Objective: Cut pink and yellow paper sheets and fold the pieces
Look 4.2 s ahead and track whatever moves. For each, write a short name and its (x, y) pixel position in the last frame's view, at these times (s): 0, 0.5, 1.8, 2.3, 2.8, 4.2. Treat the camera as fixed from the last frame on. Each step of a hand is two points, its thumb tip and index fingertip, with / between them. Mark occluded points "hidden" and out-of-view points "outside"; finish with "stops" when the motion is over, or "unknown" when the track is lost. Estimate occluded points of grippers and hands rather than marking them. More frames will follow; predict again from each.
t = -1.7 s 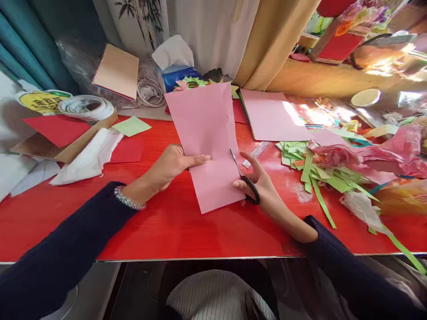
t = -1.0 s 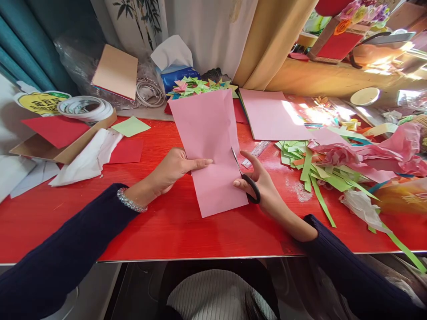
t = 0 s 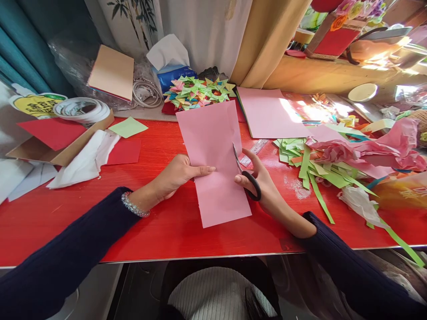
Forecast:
narrow pink paper rectangle: (214, 163) (217, 166) (223, 175) (225, 178) (227, 182) (228, 191)
black-handled scissors: (245, 173) (245, 173) (253, 168) (254, 167) (257, 165) (266, 159)
left hand: (217, 169)/(219, 165) (220, 172)/(221, 170) (227, 180)/(227, 181) (229, 181)/(226, 187) (231, 186)/(227, 191) (229, 191)/(227, 190)
right hand: (230, 175)/(239, 149) (229, 176)/(244, 147) (233, 171)/(252, 138) (236, 168)/(251, 139) (238, 167)/(253, 137) (250, 156)/(259, 137)

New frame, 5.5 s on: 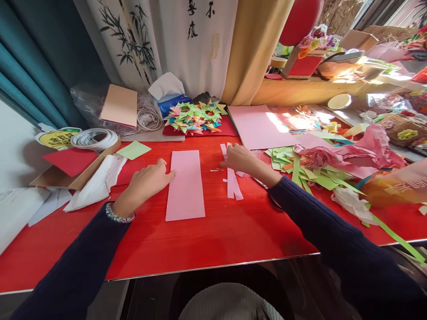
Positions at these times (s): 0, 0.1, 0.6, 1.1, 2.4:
narrow pink paper rectangle: (185, 184) (185, 184) (185, 184) (185, 184) (214, 200)
pink paper strips: (231, 177) (231, 179) (283, 151) hidden (356, 159)
left hand: (174, 170)/(165, 166) (174, 170)/(164, 166) (173, 169)/(165, 165) (185, 166)/(179, 152) (194, 167)/(192, 161)

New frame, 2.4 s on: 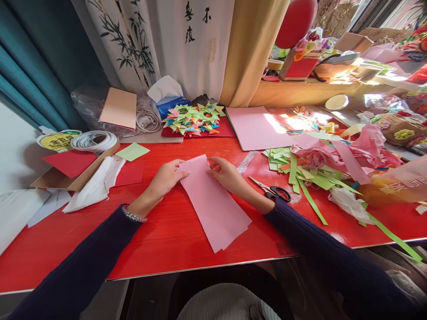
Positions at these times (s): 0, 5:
narrow pink paper rectangle: (212, 201) (183, 152)
left hand: (192, 168)/(190, 162) (243, 147)/(241, 143)
right hand: (208, 170)/(207, 161) (258, 146)/(252, 143)

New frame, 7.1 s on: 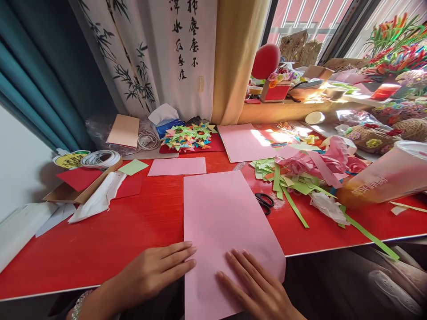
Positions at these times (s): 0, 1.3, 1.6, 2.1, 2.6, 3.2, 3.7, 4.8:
large pink paper sheet: (225, 236) (227, 212) (206, 206) (199, 197) (203, 189) (202, 183) (203, 184) (204, 190)
left hand: (177, 271)/(197, 262) (185, 249)/(197, 255) (163, 217)/(175, 225) (196, 192)/(194, 197) (202, 180)/(203, 181) (203, 177)/(212, 175) (199, 178)/(212, 177) (198, 178)/(211, 178)
right hand: (244, 293)/(219, 273) (225, 266)/(211, 244) (206, 266)/(203, 234) (236, 241)/(221, 230) (240, 231)/(230, 208) (235, 228)/(220, 215) (231, 234)/(218, 221) unknown

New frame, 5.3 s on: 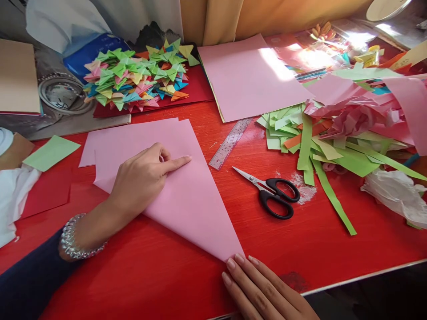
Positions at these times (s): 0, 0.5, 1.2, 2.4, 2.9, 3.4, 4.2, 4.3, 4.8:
black-handled scissors: (268, 189) (268, 189) (268, 189) (268, 189) (268, 189) (267, 190) (173, 151) (164, 152) (171, 160)
large pink paper sheet: (175, 181) (175, 181) (176, 182) (166, 180) (153, 225) (153, 245) (153, 314) (153, 314) (156, 316)
left hand: (160, 165)/(187, 159) (160, 165)/(186, 158) (173, 167)/(189, 159) (122, 194)/(119, 165) (102, 198)/(90, 172) unknown
right hand: (237, 307)/(223, 276) (237, 311)/(225, 276) (238, 314)/(225, 276) outside/(225, 289) unknown

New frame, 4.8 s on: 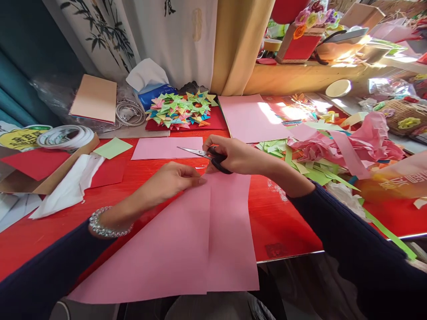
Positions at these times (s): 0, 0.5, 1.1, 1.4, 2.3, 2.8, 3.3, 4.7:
black-handled scissors: (209, 156) (245, 109) (264, 139) (238, 165) (227, 192) stops
large pink paper sheet: (197, 238) (216, 192) (191, 154) (186, 176) (166, 117) (178, 107) (179, 109) (181, 126)
left hand: (208, 181)/(201, 188) (172, 198)/(168, 204) (155, 173)/(154, 174) (153, 176)/(149, 183) (131, 140)/(130, 137) (138, 145)/(135, 139) (139, 146)/(138, 142) (147, 151)/(146, 149)
right hand: (212, 165)/(209, 154) (233, 121)/(237, 107) (245, 141)/(246, 136) (226, 171)/(227, 162) (211, 203)/(209, 197) (209, 199)/(206, 193) (207, 202)/(208, 197) (205, 197)/(212, 200)

